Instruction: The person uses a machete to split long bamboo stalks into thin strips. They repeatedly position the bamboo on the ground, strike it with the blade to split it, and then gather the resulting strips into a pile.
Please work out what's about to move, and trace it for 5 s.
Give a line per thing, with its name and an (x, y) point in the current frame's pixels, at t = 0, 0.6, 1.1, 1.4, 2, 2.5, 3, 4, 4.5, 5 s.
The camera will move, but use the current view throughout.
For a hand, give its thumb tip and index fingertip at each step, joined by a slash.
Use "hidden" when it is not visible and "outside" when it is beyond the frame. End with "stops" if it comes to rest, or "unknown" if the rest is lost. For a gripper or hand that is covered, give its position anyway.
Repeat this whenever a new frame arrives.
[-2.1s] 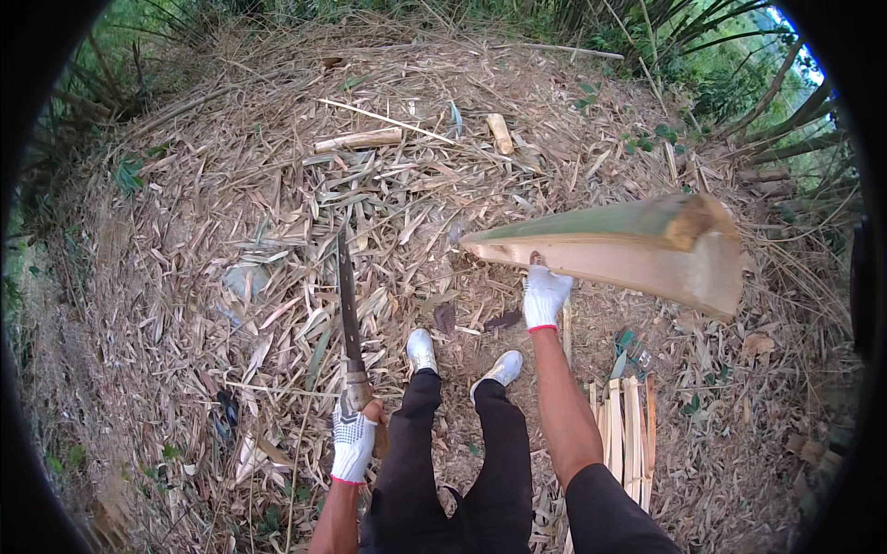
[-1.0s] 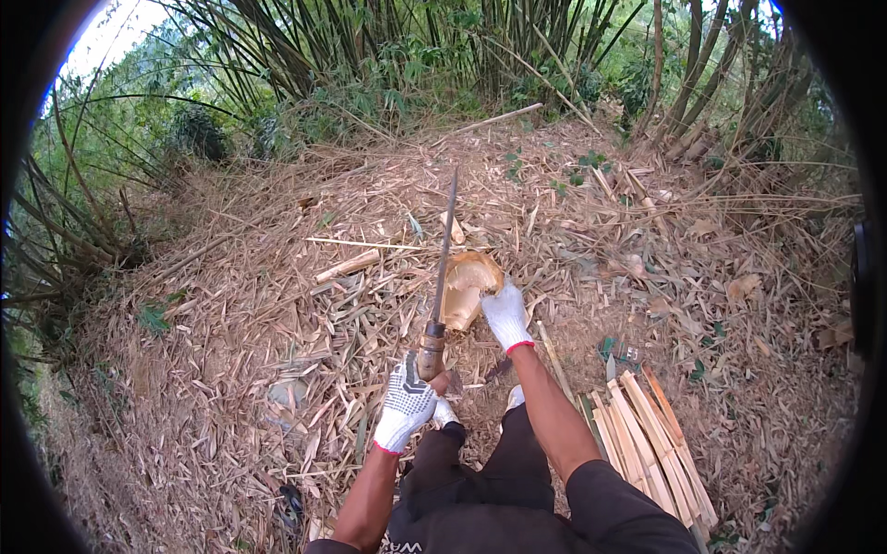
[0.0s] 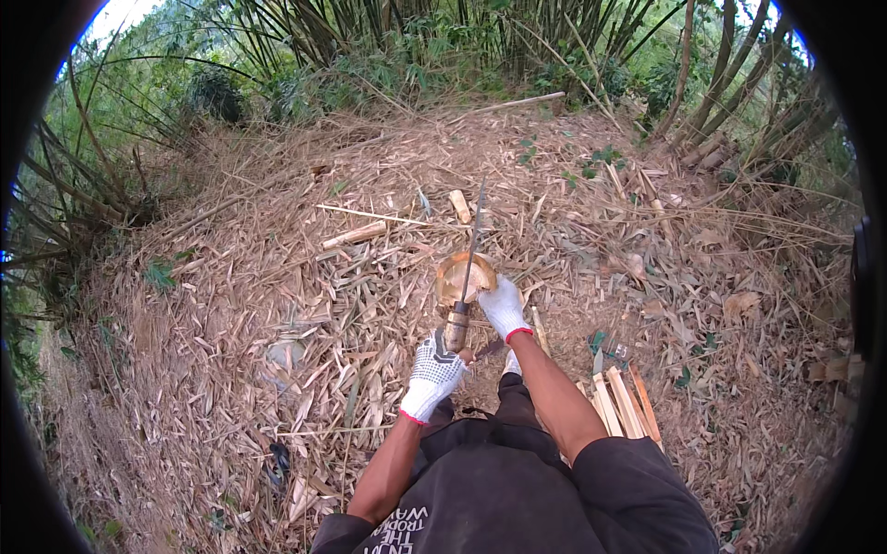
machete with wooden handle: (466, 280) (469, 285) (474, 285) (475, 286) (477, 262) (474, 265) (477, 270) (475, 271) (472, 269) (452, 262)
long split bamboo section: (462, 280) (465, 282) (462, 284) (463, 285) (469, 268) (461, 271) (461, 277) (462, 282) (465, 272) (485, 263)
left hand: (468, 355)/(451, 340) (465, 361)/(449, 346) (479, 363)/(461, 349) (479, 361)/(463, 350) (469, 329)/(457, 321) (476, 327)/(461, 317) (482, 336)/(466, 322) (487, 338)/(472, 330) (479, 330)/(466, 323) (465, 335)/(455, 324)
right hand: (481, 291)/(485, 279) (482, 292)/(486, 279) (481, 291)/(482, 283) (482, 292)/(485, 283) (553, 417)/(560, 417) (548, 443)/(551, 445) (561, 405)/(566, 403) (556, 410)/(560, 410) (555, 417)/(559, 415) (551, 405)/(555, 407)

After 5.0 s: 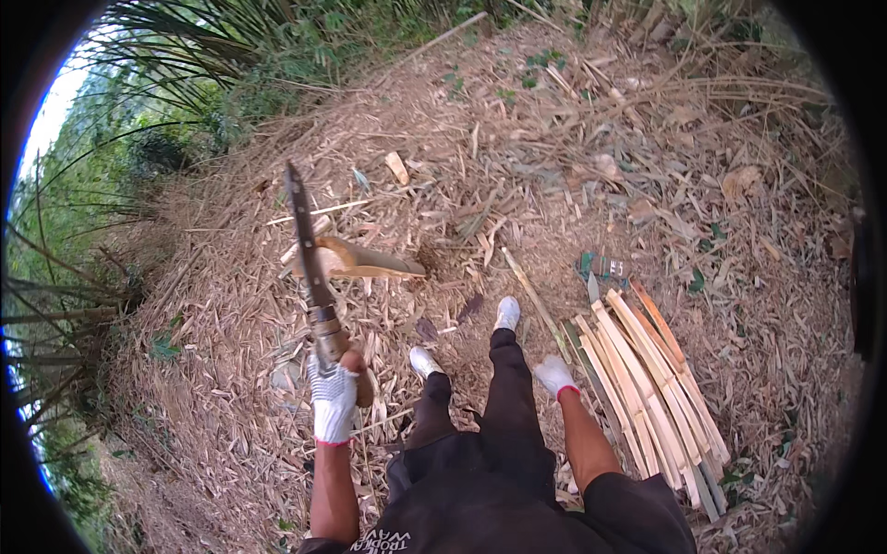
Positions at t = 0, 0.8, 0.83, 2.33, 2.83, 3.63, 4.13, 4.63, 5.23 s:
machete with wooden handle: (316, 277) hidden hidden (351, 247) (351, 251) (338, 263) (345, 266) (351, 259) (349, 272)
long split bamboo section: (358, 260) (385, 265) (383, 264) (337, 264) (338, 274) (339, 267) (343, 267) (356, 262) (350, 261)
thick wooden stick: (543, 313) (542, 299) (542, 299) (422, 190) (427, 215) outside (357, 161) (433, 213) (462, 50)
left hand: (354, 353)/(345, 341) (343, 323)/(341, 315) (339, 328)/(338, 320) (388, 321)/(369, 309) (390, 328)/(377, 323) (368, 325)/(361, 318) (369, 327)/(360, 320) (365, 320)/(360, 313) (369, 324)/(364, 322)
right hand: (534, 369)/(543, 368) (552, 332)/(560, 329) (552, 331)/(560, 329) (439, 293)/(455, 293) (435, 300)/(460, 306) (414, 303)/(415, 244) (475, 295)/(492, 260) (506, 292)/(515, 269) (454, 239)/(466, 215)

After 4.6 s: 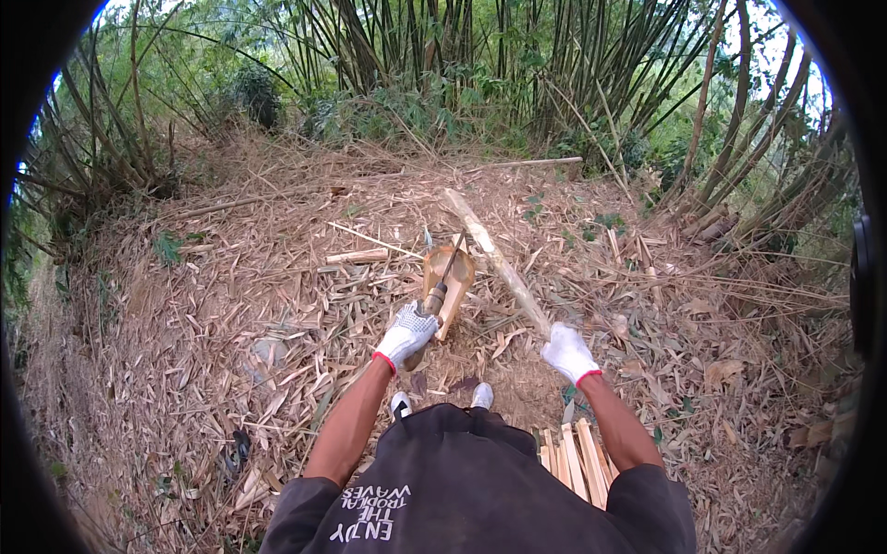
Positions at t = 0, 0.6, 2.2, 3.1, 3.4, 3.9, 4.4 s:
machete with wooden handle: (445, 277) (434, 286) (420, 297) (414, 297) (412, 304) (410, 313) (418, 305)
long split bamboo section: (448, 281) (439, 279) (434, 263) (430, 258) (432, 261) (432, 266) (441, 259)
thick wooden stick: (510, 277) (569, 192) (534, 182) (465, 259) (460, 254) (466, 270) (455, 248)
left hand: (433, 321)/(424, 318) (428, 328)/(421, 327) (411, 325)/(405, 325) (401, 321)/(392, 321) (400, 330)/(392, 331) stops
right hand: (543, 338)/(551, 328) (551, 282)/(558, 275) (511, 262)/(518, 257) (489, 322)/(492, 318) (494, 325)/(498, 324) (489, 334)/(496, 331) (489, 309)/(495, 306)

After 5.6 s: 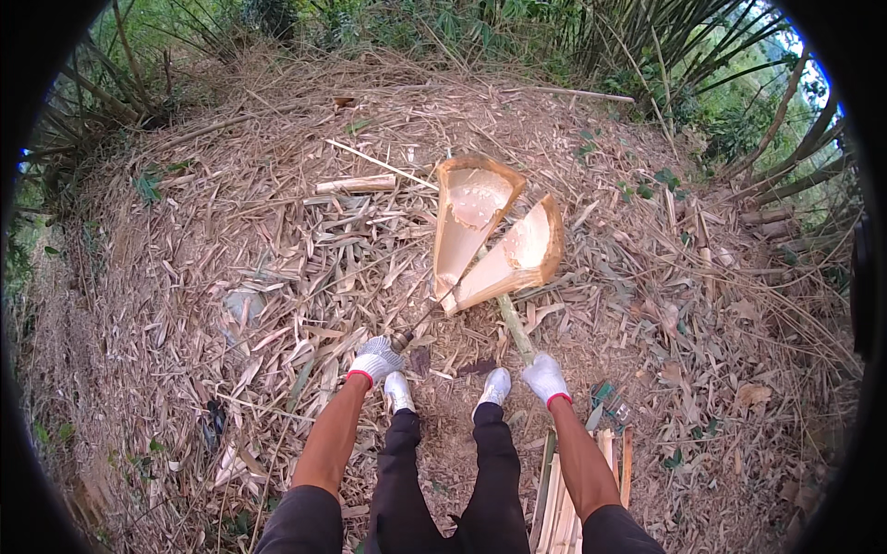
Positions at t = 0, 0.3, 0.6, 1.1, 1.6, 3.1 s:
machete with wooden handle: (420, 321) (429, 320) (452, 317) (460, 333) hidden (489, 354)
long split bamboo section: (464, 229) (495, 210) (522, 220) (518, 238) (455, 356) (302, 327)
narrow bamboo strip: (513, 263) (542, 243) (567, 253) (555, 272) (493, 367) (547, 350)
thick wooden stick: (516, 330) (545, 371) (536, 421) stops
left hand: (404, 353)/(391, 348) (416, 348)/(403, 344) (432, 354)/(420, 350) (448, 377)/(437, 370) (465, 377)/(469, 313) (204, 340)/(205, 323)
right hand: (528, 368)/(537, 366) (548, 414)/(557, 413) (560, 390)/(568, 387) (599, 192)/(611, 180) (491, 332)/(498, 311) (668, 373)/(670, 381)

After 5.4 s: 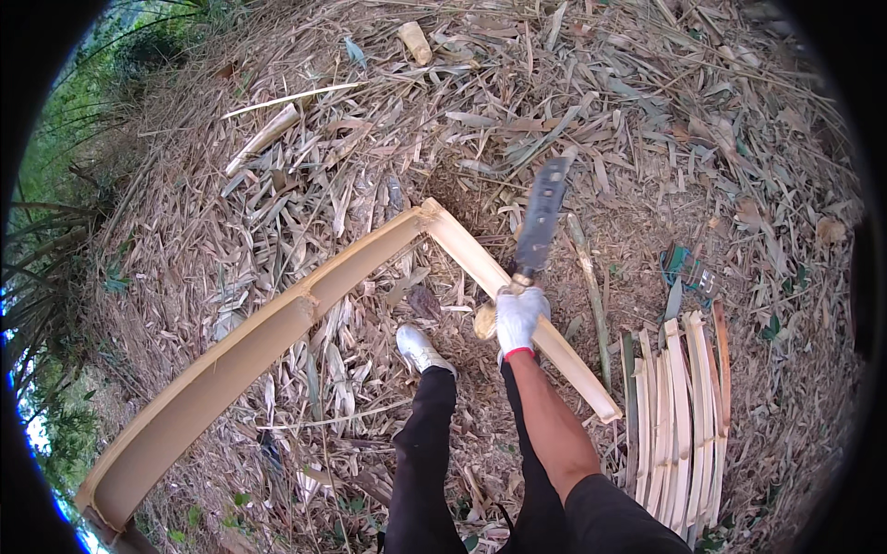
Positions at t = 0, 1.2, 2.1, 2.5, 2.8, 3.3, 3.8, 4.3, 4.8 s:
long split bamboo section: hidden (129, 526) outside (207, 480) (216, 465) (213, 480) (215, 482) (223, 476) (225, 470)

